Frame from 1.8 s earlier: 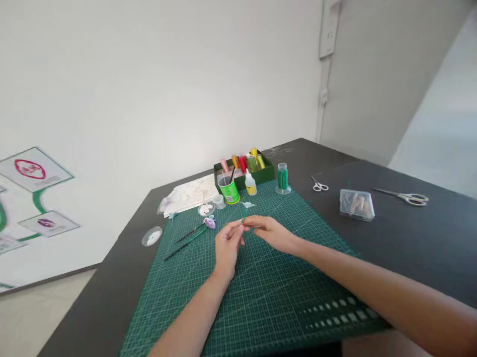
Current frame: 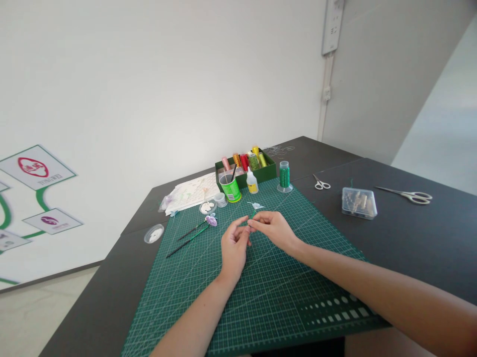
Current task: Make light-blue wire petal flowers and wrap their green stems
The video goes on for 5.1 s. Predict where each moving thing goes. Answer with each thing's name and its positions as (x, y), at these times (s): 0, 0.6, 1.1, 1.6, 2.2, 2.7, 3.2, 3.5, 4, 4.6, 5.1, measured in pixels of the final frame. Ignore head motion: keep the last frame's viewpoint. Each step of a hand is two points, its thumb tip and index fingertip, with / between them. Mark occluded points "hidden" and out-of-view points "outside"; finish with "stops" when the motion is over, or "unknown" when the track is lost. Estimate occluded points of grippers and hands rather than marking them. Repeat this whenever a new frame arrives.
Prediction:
light-blue wire petal flower with green stem: (255, 210) (255, 211) (254, 211) (250, 211) (253, 227) (290, 239) (238, 207) (235, 206) (248, 210) (272, 230) (288, 246)
thin green thread: hidden hidden hidden hidden (253, 226) (263, 223) (250, 224) (251, 224) (254, 224) (258, 224) (264, 221)
left hand: (251, 226)/(249, 218) (251, 227)/(249, 219) (250, 226)/(248, 219) (246, 224)/(246, 222) (250, 234)/(256, 234) (271, 247)/(277, 247) (235, 219)/(236, 215) (233, 219)/(234, 214) (243, 224)/(245, 219) (254, 241)/(261, 242) (269, 250)/(276, 252)
right hand: (247, 222)/(249, 229) (248, 224)/(251, 230) (248, 224)/(250, 230) (253, 224)/(247, 228) (253, 223)/(253, 230) (259, 211)/(256, 212) (258, 223)/(259, 228) (278, 196)/(276, 189) (252, 226)/(244, 228) (259, 213)/(255, 219) (264, 202)/(258, 206)

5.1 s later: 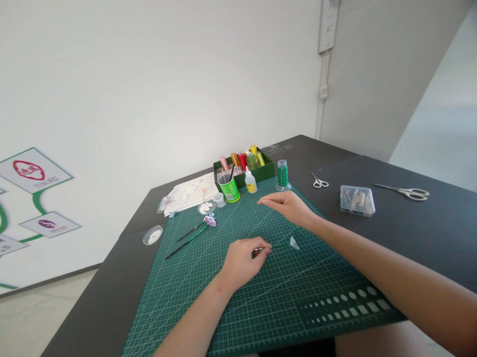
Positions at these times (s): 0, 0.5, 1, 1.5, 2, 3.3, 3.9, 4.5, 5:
light-blue wire petal flower with green stem: (287, 245) (258, 212) (213, 204) (192, 200) (161, 210) (246, 207) (206, 203) (249, 209) (241, 208)
thin green thread: (262, 220) (255, 220) (241, 211) (315, 165) (339, 165) hidden hidden hidden (243, 225)
left hand: (267, 249)/(275, 251) (244, 227)/(248, 225) (216, 213)/(214, 210) (197, 211)/(195, 210) (169, 218)/(166, 216) (243, 222)/(244, 220) (209, 212)/(207, 211) (244, 223)/(245, 220) (237, 221)/(238, 218)
right hand: (262, 201)/(256, 205) (260, 217)/(258, 222) (266, 203)/(264, 209) (339, 158)/(334, 159) (371, 156)/(369, 156) (244, 229)/(239, 227) (298, 185)/(300, 193) (247, 229)/(237, 220) (248, 227)/(245, 233)

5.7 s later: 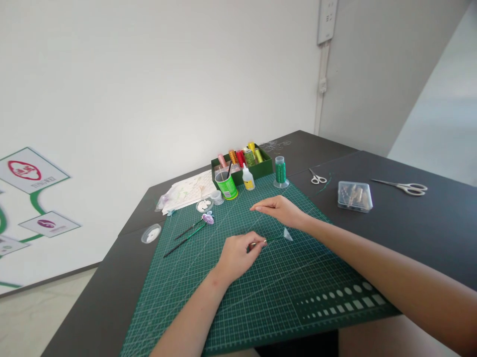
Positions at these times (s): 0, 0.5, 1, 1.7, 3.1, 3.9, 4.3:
light-blue wire petal flower with green stem: (282, 236) (250, 209) (214, 203) (239, 204) (283, 237) (236, 204) (229, 202)
thin green thread: (256, 222) (249, 223) (253, 199) hidden (258, 220) (245, 224) (254, 199)
left hand: (263, 243)/(266, 245) (240, 223)/(242, 221) (222, 214)/(219, 212) (238, 218)/(237, 217) (267, 244)/(267, 247) (231, 218)/(232, 215) (228, 215)/(228, 212)
right hand: (256, 209)/(249, 211) (255, 222)/(252, 226) (275, 185)/(272, 191) (262, 205)/(249, 204) (257, 208)/(251, 211) (256, 225)/(252, 230) (275, 187)/(271, 190)

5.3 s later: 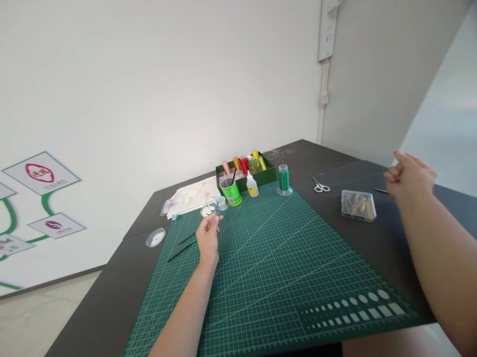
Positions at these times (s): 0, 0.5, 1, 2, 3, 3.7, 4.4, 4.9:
light-blue wire petal flower with green stem: (217, 205) (197, 202) (200, 202) (255, 213) (252, 212) (253, 212) (252, 212) (255, 216)
thin green thread: (356, 178) hidden hidden hidden hidden hidden hidden (249, 232)
left hand: (219, 216)/(218, 214) (201, 214)/(199, 212) (203, 213)/(201, 211) (254, 228)/(253, 225) (251, 228)/(254, 234) (251, 226)/(255, 234) (249, 225)/(254, 232) (248, 228)/(246, 232)

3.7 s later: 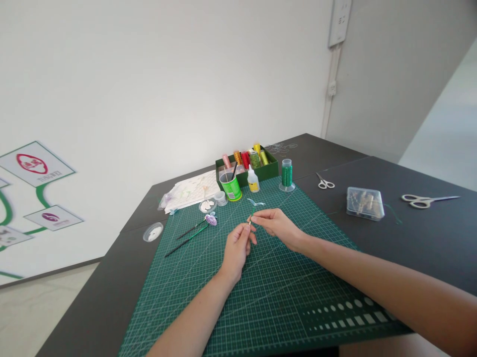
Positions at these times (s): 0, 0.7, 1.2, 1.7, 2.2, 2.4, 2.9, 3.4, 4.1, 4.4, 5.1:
light-blue wire petal flower with green stem: (253, 208) (253, 208) (256, 212) (286, 245) (281, 241) (284, 244) (291, 245) (260, 211) (246, 208) (260, 218) (285, 243)
thin green thread: hidden hidden (249, 229) (261, 225) (260, 224) (261, 225) (262, 229) (253, 226) (251, 233) (256, 233) (262, 224)
left hand: (251, 223)/(256, 231) (249, 222)/(254, 229) (248, 225)/(246, 228) (268, 248)/(268, 254) (266, 244)/(262, 250) (269, 247)/(264, 252) (272, 251)/(268, 252) (248, 227)/(246, 227) (239, 221)/(241, 221) (246, 229)/(250, 230) (267, 249)/(270, 252)
right hand: (249, 218)/(251, 227) (249, 218)/(249, 225) (254, 227)/(252, 234) (259, 210)/(255, 212) (260, 208)/(255, 210) (261, 208)/(255, 211) (258, 215)/(255, 217) (260, 226)/(259, 230) (260, 240)/(259, 244) (265, 237)/(262, 241) (260, 206)/(256, 209)

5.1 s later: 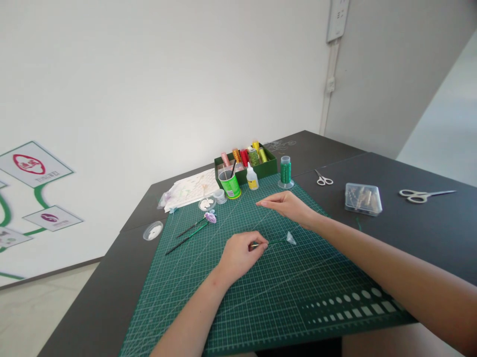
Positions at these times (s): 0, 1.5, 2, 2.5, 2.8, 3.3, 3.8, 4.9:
light-blue wire petal flower with green stem: (284, 240) (260, 210) (230, 203) (206, 199) (205, 200) (210, 200) (249, 206) (280, 232)
thin green thread: (261, 221) (257, 218) (247, 212) (277, 180) (326, 161) (345, 160) hidden (258, 223)
left hand: (266, 246)/(269, 249) (250, 225)/(250, 228) (228, 214)/(230, 212) (212, 210)/(213, 210) (211, 209)/(211, 209) (215, 209)/(216, 209) (249, 221)/(251, 219) (263, 240)/(266, 244)
right hand: (259, 203)/(256, 206) (259, 216)/(260, 218) (261, 209)/(257, 213) (306, 169)/(303, 170) (347, 154)/(350, 153) (363, 157)/(361, 146) (246, 225)/(243, 226) (258, 212)/(252, 217)

